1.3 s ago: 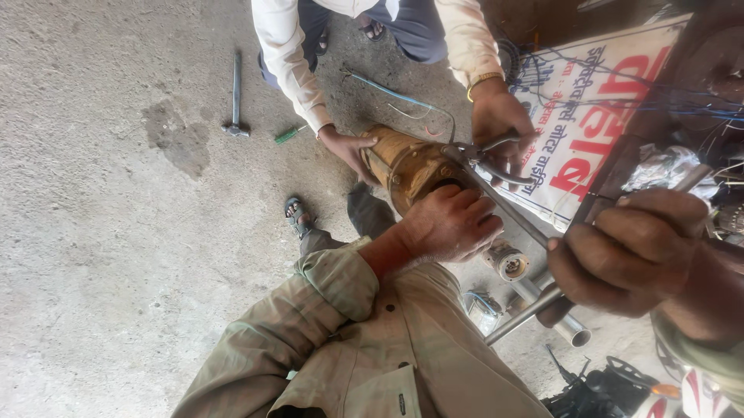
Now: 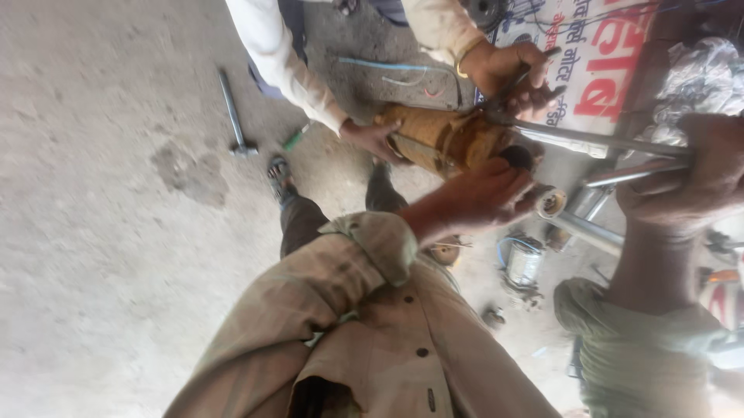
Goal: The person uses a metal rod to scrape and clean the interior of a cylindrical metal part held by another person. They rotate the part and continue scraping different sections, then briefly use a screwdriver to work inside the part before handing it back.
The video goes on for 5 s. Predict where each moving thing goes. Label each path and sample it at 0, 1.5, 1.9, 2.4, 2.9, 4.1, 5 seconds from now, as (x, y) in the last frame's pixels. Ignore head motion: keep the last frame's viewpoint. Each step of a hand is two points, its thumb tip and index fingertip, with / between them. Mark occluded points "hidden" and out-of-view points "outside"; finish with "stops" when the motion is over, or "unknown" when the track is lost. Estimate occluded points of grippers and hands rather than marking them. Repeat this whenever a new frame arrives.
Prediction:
rusty cylindrical pump body: (448, 142) (449, 142) (454, 137) (446, 138) (440, 133) (459, 132) (465, 142)
metal T-handle socket wrench rod: (604, 140) (620, 173) (644, 144) (584, 152) (532, 122) (555, 157) (729, 145)
left hand: (521, 196)/(542, 189) (535, 203)/(543, 200) (540, 204)/(547, 180) (535, 179)/(528, 163) (519, 139)/(510, 140) (545, 146)/(530, 139) (518, 153)/(539, 147)
right hand: (680, 164)/(687, 127) (655, 197)/(669, 195) (704, 154)/(717, 140) (664, 181)/(665, 139) (576, 146)/(575, 72) (589, 193)/(612, 125) (724, 242)/outside

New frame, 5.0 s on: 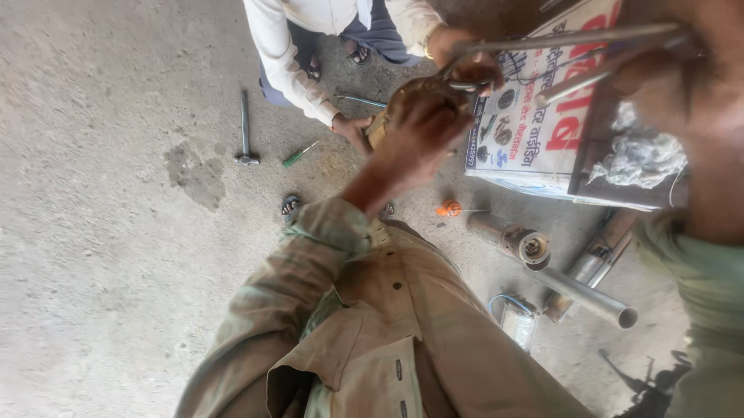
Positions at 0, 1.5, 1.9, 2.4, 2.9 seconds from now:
rusty cylindrical pump body: (407, 111) (442, 139) (412, 121) (394, 116) (400, 113)
metal T-handle socket wrench rod: (570, 38) (515, 120) (523, 123) hidden hidden
left hand: (458, 132)/(470, 117) (466, 133)/(466, 121) (429, 180)/(488, 113) (453, 172)/(482, 121) (473, 139)/(469, 128)
right hand: (581, 134)/(621, 70) (507, 136)/(538, 88) (532, 125)/(560, 123) unknown

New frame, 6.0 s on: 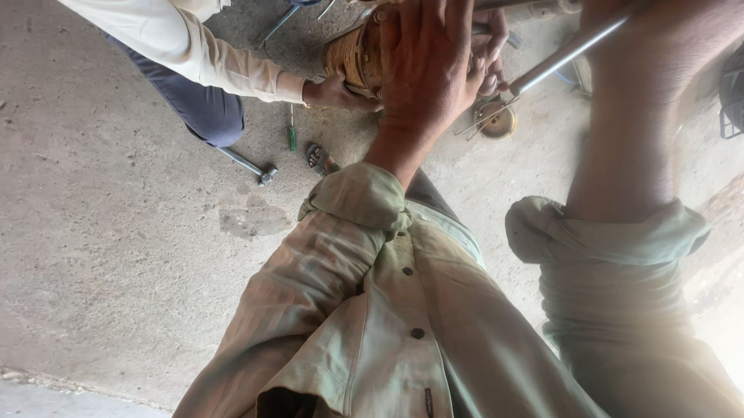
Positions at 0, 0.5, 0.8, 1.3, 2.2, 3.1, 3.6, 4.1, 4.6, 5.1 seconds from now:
rusty cylindrical pump body: (366, 58) (367, 54) (361, 44) (417, 38) (393, 49) (389, 43) stops
left hand: (484, 46)/outside (486, 49)/outside (471, 36)/outside (469, 45)/outside (360, 21)/(330, 25) (370, 195)/(352, 198) (355, 238)/(346, 243) (389, 215)/(374, 220) (381, 171)/(361, 172) (332, 150)/(316, 152)

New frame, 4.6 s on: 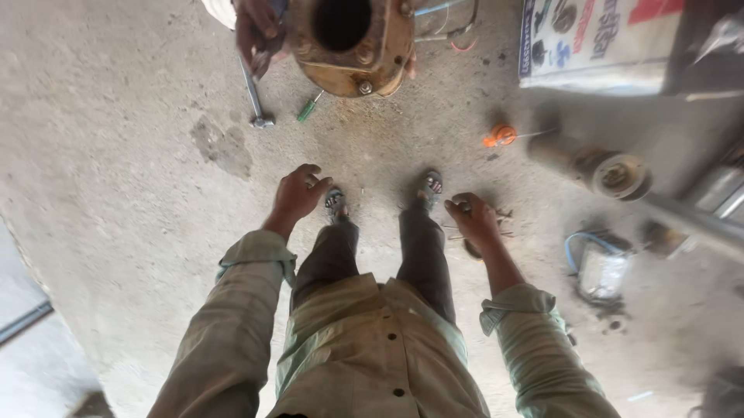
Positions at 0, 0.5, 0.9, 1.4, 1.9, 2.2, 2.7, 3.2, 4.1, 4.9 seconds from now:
rusty cylindrical pump body: (352, 41) (352, 41) (352, 41) (352, 41) (352, 41) (352, 41) (353, 61) (353, 71) (356, 74) (351, 64)
green-handled screwdriver: (312, 104) (312, 104) (316, 103) (313, 108) (359, 130) (375, 138) (396, 141) (384, 110) (373, 90) (376, 92)
left hand: (331, 184)/(317, 172) (327, 146)/(315, 137) (327, 112)/(305, 94) (334, 105)/(313, 85) (362, 116)/(355, 104) (376, 130)/(374, 129) unknown
right hand: (446, 204)/(454, 200) (413, 200)/(422, 192) (422, 194)/(436, 179) (408, 201)/(419, 182) (387, 186)/(396, 168) (378, 152)/(386, 141) (392, 142)/(397, 137) (386, 113)/(387, 109) (374, 96)/(376, 93) unknown

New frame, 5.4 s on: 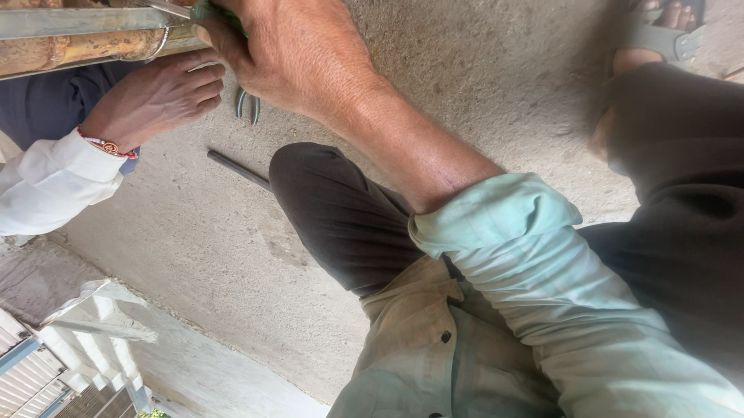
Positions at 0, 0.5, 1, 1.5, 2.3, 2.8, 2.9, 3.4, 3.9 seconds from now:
rusty cylindrical pump body: (87, 37) (125, 7) (49, 82) outside hidden hidden hidden hidden hidden
green-handled screwdriver: (198, 13) outside (420, 1) outside hidden hidden hidden hidden hidden
left hand: (178, 87)/(204, 74) (193, 77)/(216, 62) (161, 164)/(116, 111) unknown
right hand: (210, 26)/(220, 15) outside (396, 30)/(417, 26) outside unknown

